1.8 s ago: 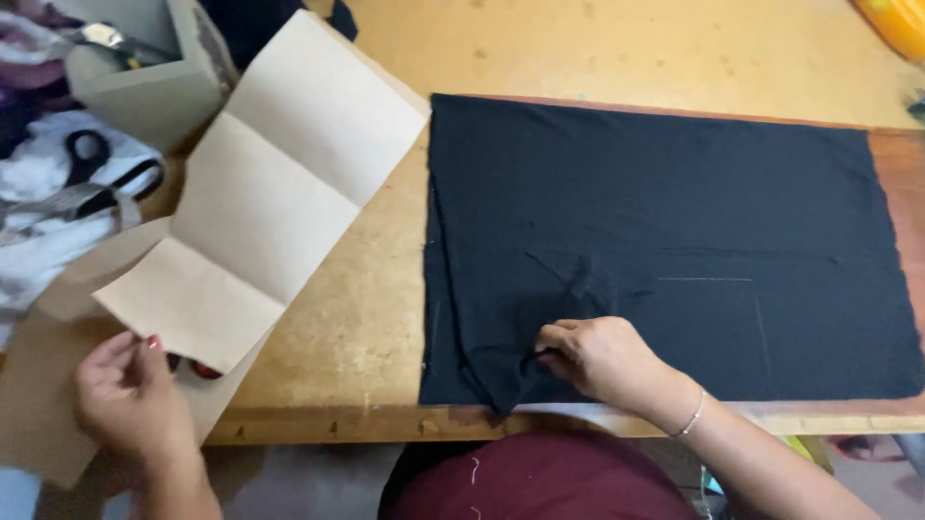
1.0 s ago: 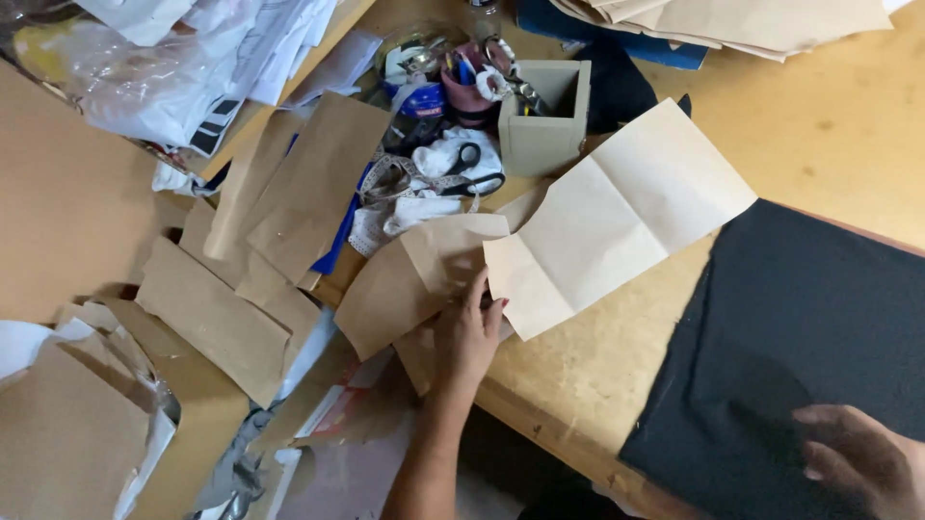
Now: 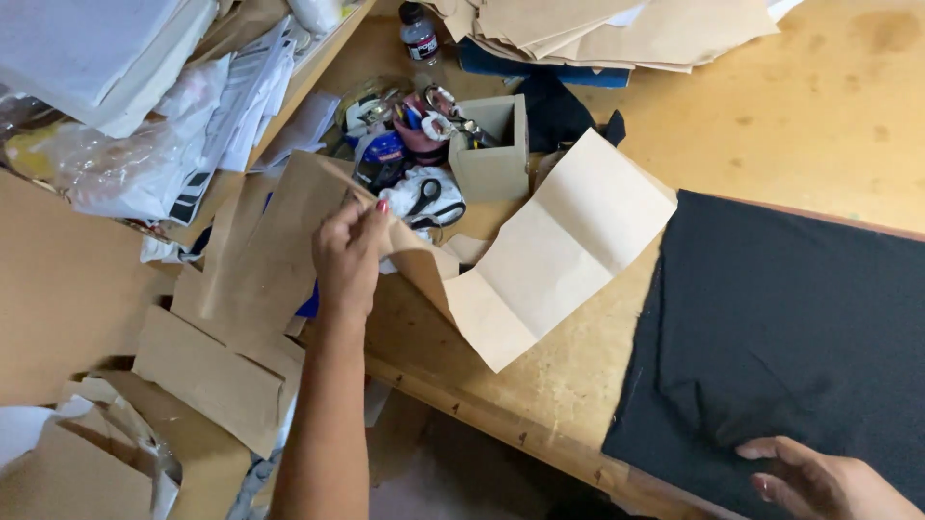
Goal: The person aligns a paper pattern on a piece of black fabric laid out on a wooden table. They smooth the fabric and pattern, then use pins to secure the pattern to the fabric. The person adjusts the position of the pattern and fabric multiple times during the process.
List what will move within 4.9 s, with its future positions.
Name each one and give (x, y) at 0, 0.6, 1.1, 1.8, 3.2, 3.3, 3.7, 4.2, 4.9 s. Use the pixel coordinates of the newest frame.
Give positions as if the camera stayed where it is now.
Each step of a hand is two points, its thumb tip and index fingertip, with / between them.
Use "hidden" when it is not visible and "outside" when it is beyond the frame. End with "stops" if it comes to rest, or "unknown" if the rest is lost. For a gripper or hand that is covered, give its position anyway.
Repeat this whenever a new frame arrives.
brown paper pattern with narrow shoulder: (405, 253) (689, 250) outside outside (879, 300) (884, 291) (882, 298) (876, 301) (788, 294)
large black fabric: (795, 347) (795, 347) (795, 347) (795, 347) (795, 347) (795, 347) (795, 347) (795, 347) (899, 407)
left hand: (381, 205)/(371, 246) (909, 382)/(827, 377) (739, 490)/(754, 445) (916, 460)/outside (750, 276)/(766, 275) (755, 270)/(768, 269) (736, 271)/(751, 269) (702, 282)/(715, 284) (686, 294)/(688, 294)
right hand: (758, 483)/(742, 458) (741, 450)/(805, 365) outside outside outside outside outside outside outside

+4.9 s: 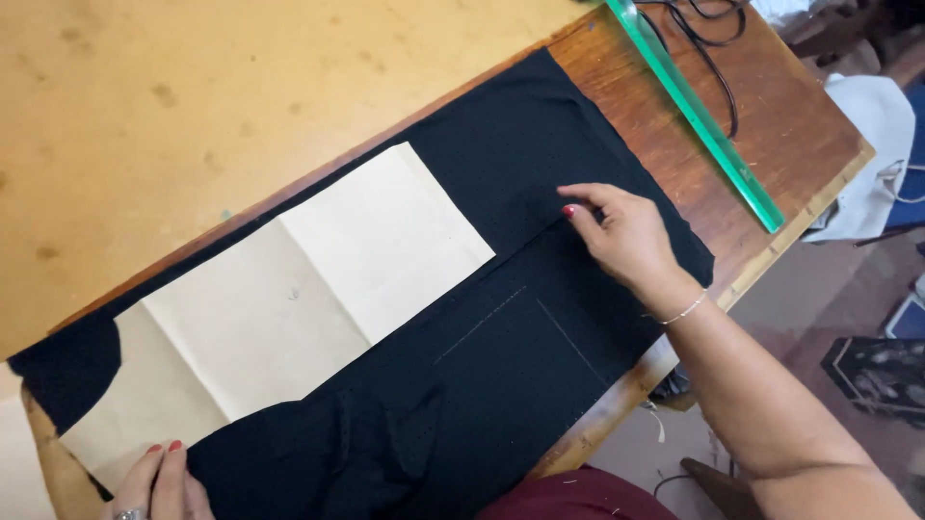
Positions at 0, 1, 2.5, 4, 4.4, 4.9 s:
large black fabric: (419, 332) (433, 332) (392, 367) stops
left hand: (174, 458)/(182, 446) (393, 346)/(380, 294) (377, 318)/(367, 286) (280, 369)/(191, 321) stops
right hand: (569, 212)/(558, 196) (559, 243)/(552, 239) (481, 263)/(421, 209) (478, 271)/(381, 192) (477, 278)/(380, 201) (477, 280)/(378, 198)

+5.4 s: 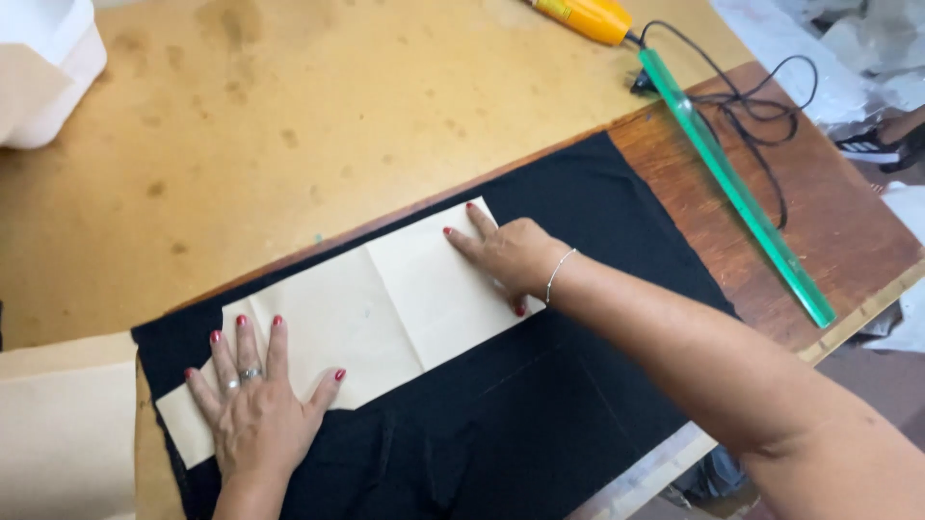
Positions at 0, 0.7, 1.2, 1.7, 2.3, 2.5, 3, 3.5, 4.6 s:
brown paper pattern with narrow shoulder: (361, 329) (360, 323) (369, 323) (371, 320) (288, 358) (475, 181) (412, 317) (370, 328) (380, 307)
left hand: (338, 374)/(275, 320) (339, 373)/(274, 320) (296, 369)/(248, 334) (239, 388)/(189, 376) (155, 431)/(52, 370) (284, 402)/(102, 302) (216, 364)/(217, 353) (192, 373)/(186, 360) (186, 362)/(162, 354)
right hand: (534, 314)/(446, 230) (532, 316)/(443, 231) (530, 316)/(449, 238) (457, 339)/(423, 277) (394, 390)/(360, 347) (699, 117)/(676, 43) (563, 253)/(578, 235) (519, 267)/(510, 245) (520, 267)/(522, 248)

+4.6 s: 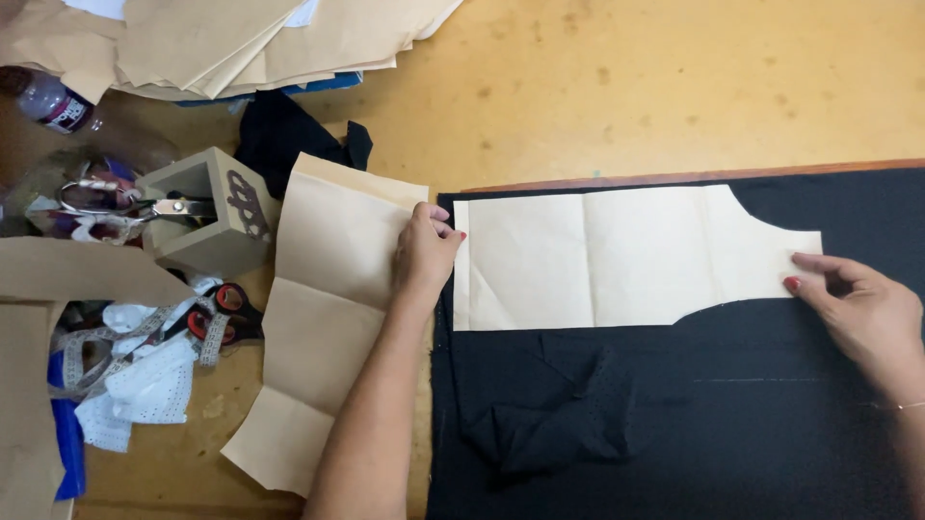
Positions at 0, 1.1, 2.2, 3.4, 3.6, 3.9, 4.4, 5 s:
brown paper pattern with narrow shoulder: (622, 257) (583, 266) (633, 252) stops
large black fabric: (701, 354) (701, 354) (701, 354) (714, 342) (721, 341) stops
left hand: (459, 234)/(445, 221) (446, 242)/(436, 231) (488, 208)/(478, 197) (454, 327)/(442, 323) (457, 326)/(442, 321) (459, 321)/(446, 320) (454, 324)/(431, 320) (438, 336)/(423, 332)
right hand: (790, 279)/(800, 260) (778, 255)/(778, 228) (592, 344)/(594, 281) (595, 301)/(588, 298) stops

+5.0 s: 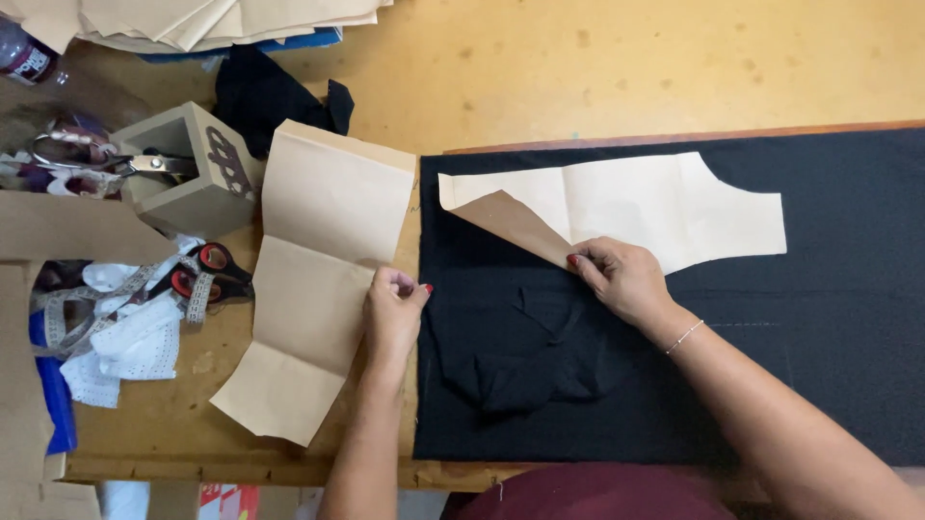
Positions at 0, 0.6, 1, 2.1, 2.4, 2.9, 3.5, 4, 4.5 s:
large black fabric: (694, 296) (695, 293) (703, 299) (674, 302) (673, 301) (673, 302) (682, 308) stops
left hand: (426, 293)/(412, 289) (422, 294)/(429, 281) (420, 296)/(415, 272) (418, 349)/(421, 348) stops
right hand: (578, 260)/(572, 258) (573, 257)/(569, 254) (571, 258)/(570, 254) (551, 401)/(561, 391) (552, 401)/(560, 391) (552, 400)/(558, 390) (557, 397)/(568, 395) (558, 398)/(570, 394) (565, 402)/(567, 388)

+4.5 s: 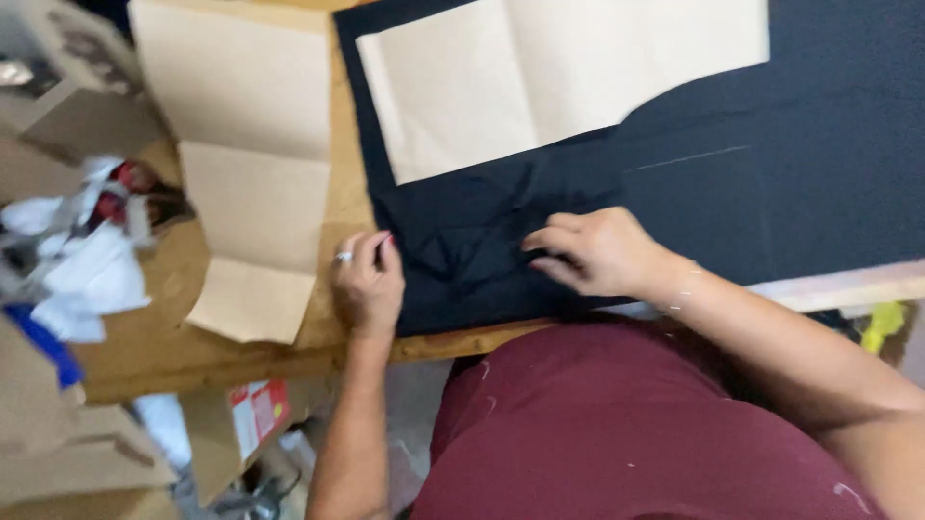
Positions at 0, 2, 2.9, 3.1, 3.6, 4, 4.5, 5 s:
brown paper pattern with narrow shoulder: (556, 65) (559, 57) (535, 55) stops
large black fabric: (658, 144) (615, 159) stops
left hand: (381, 241)/(382, 238) (393, 134)/(363, 123) (514, 261)/(505, 243) (512, 261)/(505, 244) (511, 260)/(504, 243) (508, 261)/(503, 245) (408, 194)/(398, 183) (416, 186)/(391, 164)
right hand: (533, 265)/(535, 251) (751, 54)/(758, 22) (769, 243)/(761, 232) (768, 241)/(762, 236) (766, 248)/(761, 239) (776, 254)/(772, 243) (709, 246)/(700, 235) (669, 237)/(655, 224)

